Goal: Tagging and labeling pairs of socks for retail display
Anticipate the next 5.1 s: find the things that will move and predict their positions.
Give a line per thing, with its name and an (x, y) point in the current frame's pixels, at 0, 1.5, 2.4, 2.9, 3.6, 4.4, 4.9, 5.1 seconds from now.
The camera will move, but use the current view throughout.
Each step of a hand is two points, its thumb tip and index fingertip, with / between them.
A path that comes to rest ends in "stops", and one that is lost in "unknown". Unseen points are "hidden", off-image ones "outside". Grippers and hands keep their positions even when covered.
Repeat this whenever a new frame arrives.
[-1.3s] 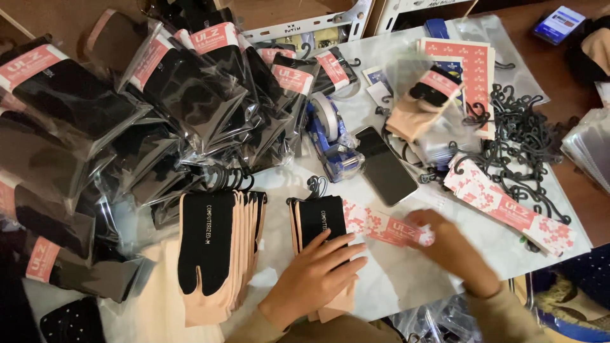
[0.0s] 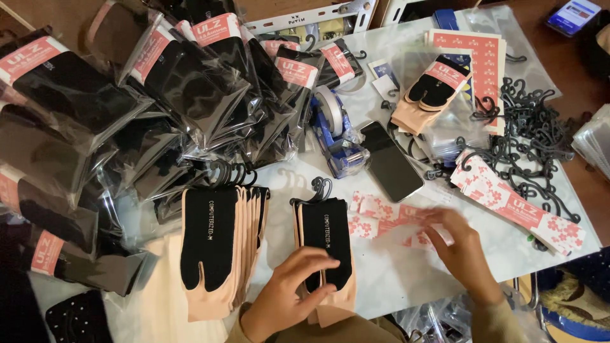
black and beige split-toe sock pair: (326, 252) (330, 239) (334, 283) (335, 285) (386, 250) (437, 107) stops
pink floral ULZ label band: (391, 215) (325, 227) (336, 271) (336, 271) (390, 232) (462, 92) stops
pink floral ULZ label band: hidden (415, 218) (415, 218) hidden hidden (419, 212) (324, 254) (321, 222)
left hand: (333, 285)/(339, 263) (306, 250)/(308, 238) (334, 287)/(326, 278) (335, 285)/(326, 278) (291, 260)/(289, 250) (351, 305)/(353, 263) (292, 255)/(297, 248) (288, 231)/(277, 220)
right hand: (425, 234)/(420, 233) (354, 242)/(349, 222) (353, 155)/(353, 160) (352, 235)/(344, 241) (421, 225)/(412, 222) (421, 229)/(416, 223) (373, 258)/(364, 243) (366, 227)/(358, 209)

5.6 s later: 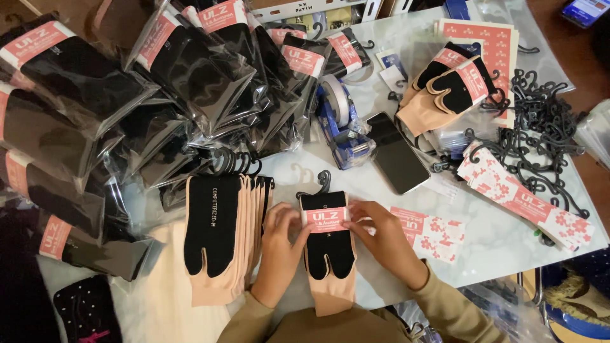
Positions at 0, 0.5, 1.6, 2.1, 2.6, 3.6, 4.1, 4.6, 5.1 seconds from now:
black and beige split-toe sock pair: (329, 250) (332, 266) (329, 281) (331, 276) (455, 103) (429, 88) stops
black and beige split-toe sock pair: hidden (320, 217) (320, 217) (320, 217) (320, 217) (320, 217) (320, 217) (332, 248) (334, 237)
pink floral ULZ label band: (326, 219) (327, 244) (335, 262) (335, 258) (486, 82) (456, 70) stops
pink floral ULZ label band: (410, 223) (410, 223) (410, 223) (410, 223) (410, 223) (427, 229) (337, 211) (329, 222) (328, 226)
left hand: (311, 226)/(299, 215) (307, 260)/(319, 242) (334, 276)/(319, 275) (331, 271)/(312, 269) (315, 258)/(320, 237) (352, 304)/(358, 270) (293, 217)/(287, 206) (314, 225)/(306, 217) (307, 245)/(316, 239)
right hand: (346, 226)/(347, 213) (356, 255)/(342, 250) (362, 183)/(361, 190) (363, 259)/(351, 236) (487, 158)/(506, 142) (427, 219)/(425, 215) (371, 210)/(379, 193) (348, 224)/(351, 214) (359, 236)/(348, 227)

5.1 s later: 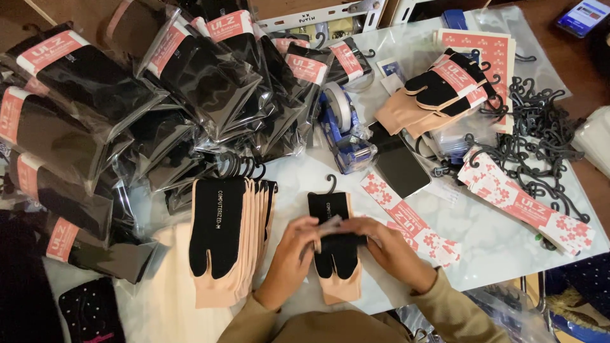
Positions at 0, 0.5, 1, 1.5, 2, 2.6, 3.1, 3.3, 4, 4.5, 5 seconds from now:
black and beige split-toe sock pair: (337, 238) (341, 268) (344, 266) (344, 266) (430, 153) (436, 99) stops
black and beige split-toe sock pair: (336, 267) (336, 267) (336, 267) (336, 267) (336, 267) (336, 267) (336, 267) (336, 267) (338, 254) (340, 272) (338, 274)
pink floral ULZ label band: (331, 227) (341, 253) (344, 251) (343, 251) (451, 137) (462, 87) stops
pink floral ULZ label band: (408, 220) (408, 220) (408, 220) (408, 220) (408, 220) (411, 230) (340, 213) (338, 224) (341, 227) (340, 251) (339, 255)
left hand: (310, 246)/(319, 240) (339, 268)/(332, 256) (341, 265)/(330, 260) (342, 265)/(328, 262) (316, 246)/(322, 232) (362, 309)/(367, 270) (303, 214)/(291, 196) (302, 224)/(305, 213) (319, 227)/(317, 204) (312, 260)/(336, 248) (339, 269)/(332, 259)
right hand: (362, 238)/(350, 229) (378, 152)/(372, 143) (371, 168)/(375, 169) (359, 248)/(366, 226) (465, 164)/(474, 158) (405, 230)/(405, 229) (381, 217)/(388, 201) (373, 230)/(364, 218) (356, 232)/(358, 209) (361, 259)/(349, 257) (356, 263)/(350, 250)

